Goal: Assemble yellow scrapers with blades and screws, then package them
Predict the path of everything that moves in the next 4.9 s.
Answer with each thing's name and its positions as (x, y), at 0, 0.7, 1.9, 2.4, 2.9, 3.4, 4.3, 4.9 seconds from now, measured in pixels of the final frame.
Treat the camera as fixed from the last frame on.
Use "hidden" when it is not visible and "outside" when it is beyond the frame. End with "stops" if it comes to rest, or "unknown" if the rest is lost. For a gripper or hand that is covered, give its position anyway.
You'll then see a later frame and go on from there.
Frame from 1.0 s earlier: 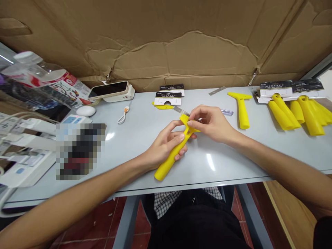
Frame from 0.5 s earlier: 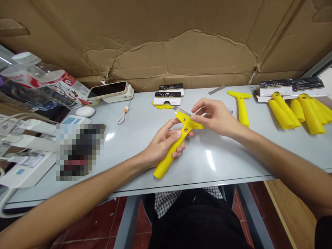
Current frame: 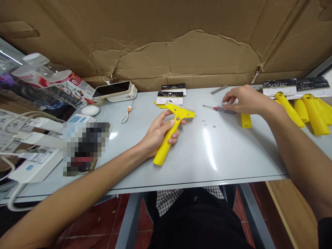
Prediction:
small screwdriver with clear and red handle: (220, 109) (220, 109) (218, 101) (202, 113) (201, 114) (201, 114) (197, 114) (198, 110)

